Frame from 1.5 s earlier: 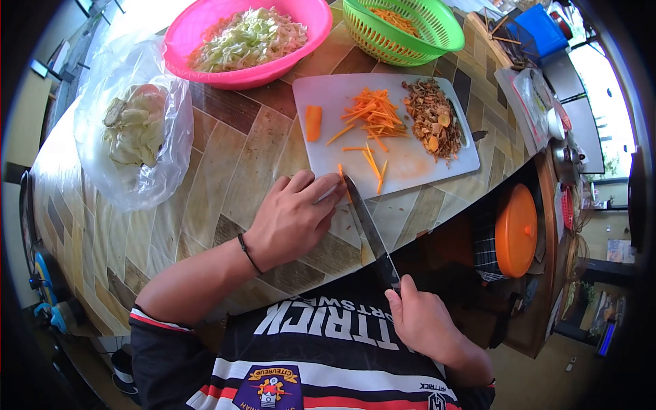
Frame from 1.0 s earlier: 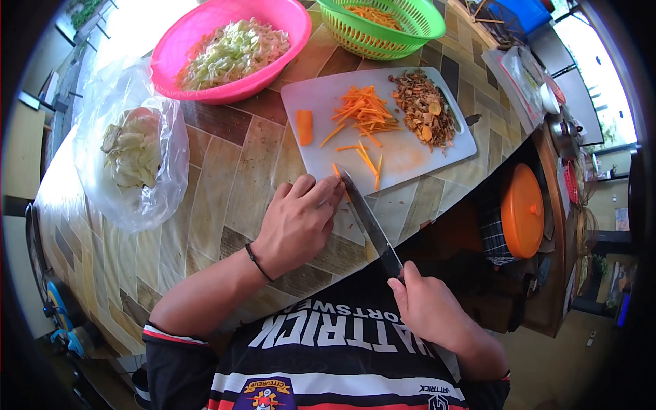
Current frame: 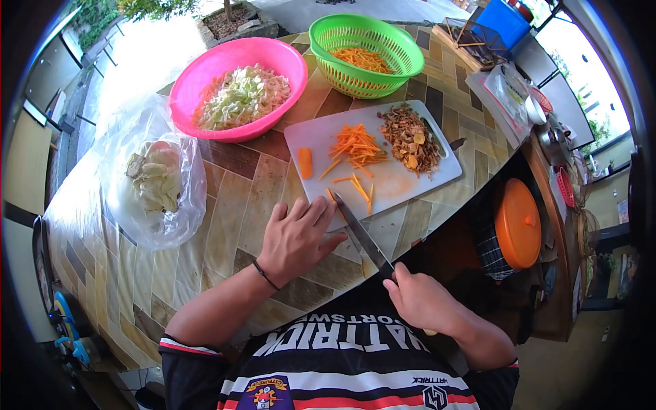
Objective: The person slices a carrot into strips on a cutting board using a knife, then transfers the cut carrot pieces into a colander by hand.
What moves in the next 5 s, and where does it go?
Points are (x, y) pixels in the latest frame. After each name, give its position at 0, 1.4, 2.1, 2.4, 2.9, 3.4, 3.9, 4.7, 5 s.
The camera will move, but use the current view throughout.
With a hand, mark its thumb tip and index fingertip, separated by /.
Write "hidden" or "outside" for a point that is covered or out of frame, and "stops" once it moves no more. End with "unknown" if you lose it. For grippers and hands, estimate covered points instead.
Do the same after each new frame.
kitchen knife: (369, 244) (411, 214) (420, 218) (439, 170) stops
carrot chunk: (305, 163) (305, 163) (305, 163) (305, 163) (305, 163) (305, 163) (305, 163) (302, 168) (329, 195)
thin carrot strip: (332, 197) (342, 164) hidden hidden hidden (330, 168) stops
small bunch of carrot strips: (362, 190) (362, 190) (362, 190) (369, 195) (384, 183) (382, 179) hidden hidden hidden
left hand: (337, 239)/(332, 205) (346, 195)/(352, 175) (356, 164)/(361, 149) (360, 192)/(363, 183) (364, 151)/(363, 140) (371, 191)/(368, 184) (376, 166)/(369, 161) (306, 168)/(293, 158) (333, 193)/(319, 192)
right hand: (387, 284)/(401, 283) (444, 233)/(450, 214) (452, 234)/(452, 225) (453, 208)/(452, 214) (447, 203)/(445, 207) (447, 202)/(445, 209) (446, 202)/(443, 209) (444, 198)/(443, 209) (443, 198)/(442, 208)

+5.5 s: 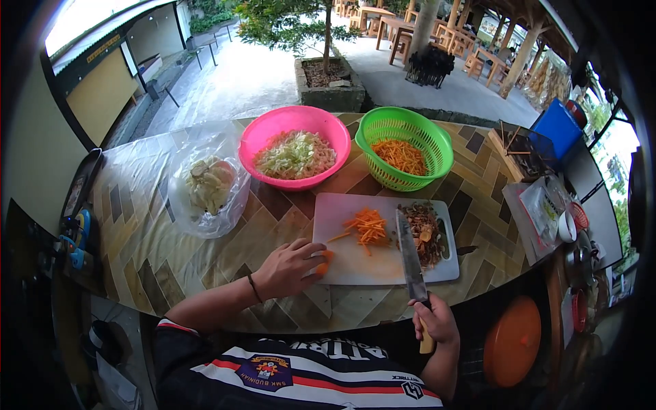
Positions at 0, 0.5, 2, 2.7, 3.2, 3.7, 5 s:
kitchen knife: (413, 273) (368, 276) (358, 302) (353, 302) (349, 291) (352, 293) (380, 302)
carrot chunk: (324, 262) (318, 266) (338, 263) (338, 265) (338, 264) (338, 263) hidden
left hand: (316, 277)/(327, 258) (311, 282)/(317, 265) (325, 272)/(334, 261) (325, 272)/(339, 261) (325, 272)/(337, 259) (325, 270)/(336, 261) (357, 256)/(360, 252)
right hand: (416, 304)/(409, 306) (380, 296)/(379, 303) (363, 339)/(371, 328) (356, 344)/(365, 336) (347, 328)/(359, 331) (353, 329)/(365, 332) (390, 329)/(403, 322)

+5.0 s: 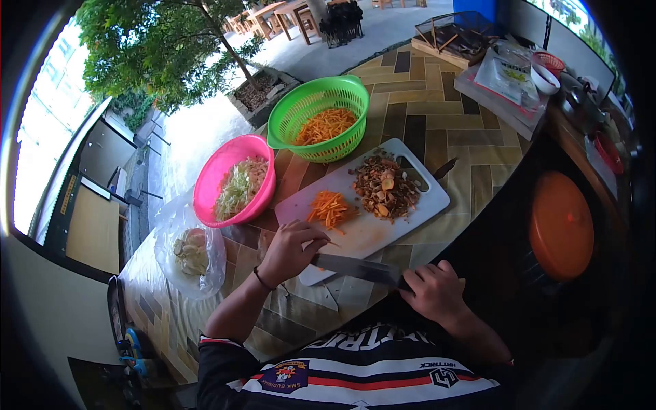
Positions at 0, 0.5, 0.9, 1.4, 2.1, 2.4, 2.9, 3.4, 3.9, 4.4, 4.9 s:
kitchen knife: (374, 273) (380, 253) (377, 254) (371, 264) (354, 283) (354, 280) (351, 283) (348, 281) (339, 270) (374, 271) (367, 284)
left hand: (323, 244)/(325, 238) (309, 235)/(309, 220) (314, 267)/(311, 253) (314, 279)/(313, 260) (311, 279)/(312, 260) (311, 279)/(312, 260) (310, 279)/(312, 261) (311, 279)/(312, 261) (311, 280)/(315, 260) (298, 266)/(297, 253) (311, 266)/(311, 260)
right hand: (402, 293)/(408, 280) (407, 284)/(413, 272) (408, 275)/(407, 271) (394, 292)/(399, 281) (373, 316)/(380, 299) (372, 318)/(378, 302) (370, 318)/(379, 306) (362, 315)/(376, 311) (357, 304)/(371, 299) (405, 298)/(408, 286) (405, 302)/(402, 286)

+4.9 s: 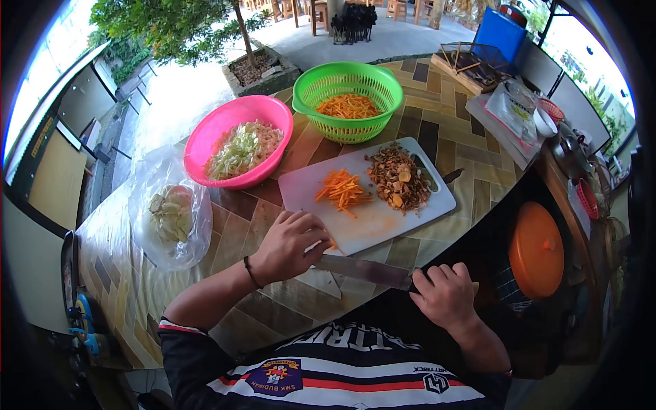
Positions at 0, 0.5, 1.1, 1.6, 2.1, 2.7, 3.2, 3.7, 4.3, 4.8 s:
kitchen knife: (377, 273) (381, 277) (361, 268) (356, 267) (355, 265) (389, 267) (376, 290) (377, 271) (360, 267) (354, 264)
left hand: (324, 246)/(326, 239) (313, 233)/(317, 220) (316, 259)/(324, 243) (315, 257)/(322, 243) (314, 258)/(323, 241) (312, 249)/(318, 234) (324, 231)/(323, 225) (313, 246)/(318, 235) (310, 251)/(321, 238) (310, 252)/(321, 237)
right hand: (412, 294)/(417, 276) (406, 309)/(415, 295) (384, 304)/(384, 276) (378, 312)/(378, 275) (372, 303)/(372, 272) (420, 297)/(422, 273) (414, 305)/(416, 285) (402, 310)/(404, 289) (384, 304)/(381, 274) (375, 305)/(373, 268)

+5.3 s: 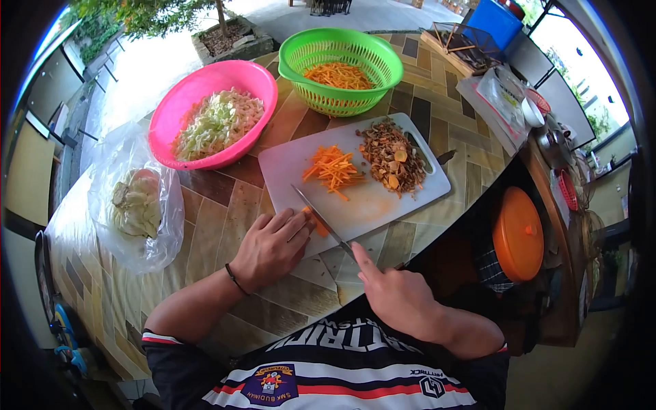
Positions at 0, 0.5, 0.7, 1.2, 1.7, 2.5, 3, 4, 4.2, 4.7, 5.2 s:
kitchen knife: (336, 237) (389, 256) (390, 261) (383, 263) (366, 254) (361, 249) (359, 247) (356, 246) (355, 245) (348, 239) (393, 230)
left hand: (300, 243)/(312, 225) (302, 232)/(309, 220) (328, 243)/(333, 232) (330, 191)/(330, 176) (306, 250)/(314, 232) unknown
right hand: (369, 289)/(362, 247) (423, 285)/(429, 259) (424, 286)/(428, 262) (413, 293)/(419, 272) (399, 293)/(393, 263) (400, 285)/(389, 256) (399, 284)/(388, 254) (396, 285)/(386, 254) (393, 284)/(382, 250) (390, 280)/(378, 248) (436, 257)/(429, 231)

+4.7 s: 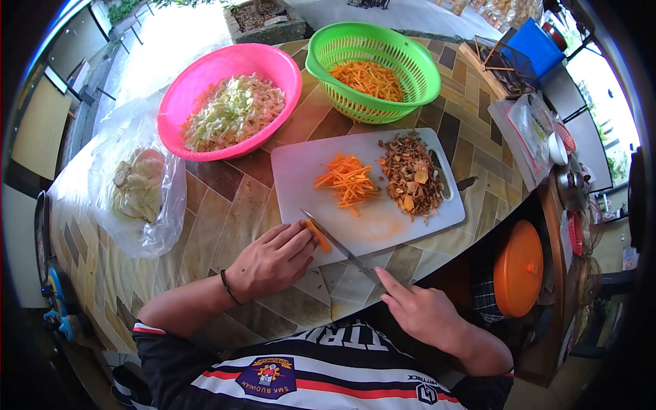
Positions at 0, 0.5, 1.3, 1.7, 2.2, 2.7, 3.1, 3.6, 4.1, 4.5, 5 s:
kitchen knife: (352, 257) (400, 256) (415, 257) (392, 269) (369, 272) (362, 272) (360, 272) (358, 273) (346, 257) (385, 255) (440, 237)
left hand: (303, 259)/(316, 240) (300, 234)/(309, 224) (351, 203)/(350, 190) (300, 245)/(303, 228) (308, 262)/(317, 240) (308, 263)/(320, 238) (308, 264)/(321, 238) (308, 263)/(320, 237) (308, 262)/(317, 242) (302, 246)/(307, 232) (340, 233)/(355, 225)
right hand: (386, 306)/(381, 273) (436, 289)/(435, 264) (455, 275)/(449, 258) (428, 302)/(425, 278) (399, 309)/(393, 278) (392, 316)/(387, 283) (391, 318)/(387, 284) (389, 322)/(387, 286) (376, 304)/(372, 269) (421, 292)/(421, 265) (454, 285)/(462, 267)

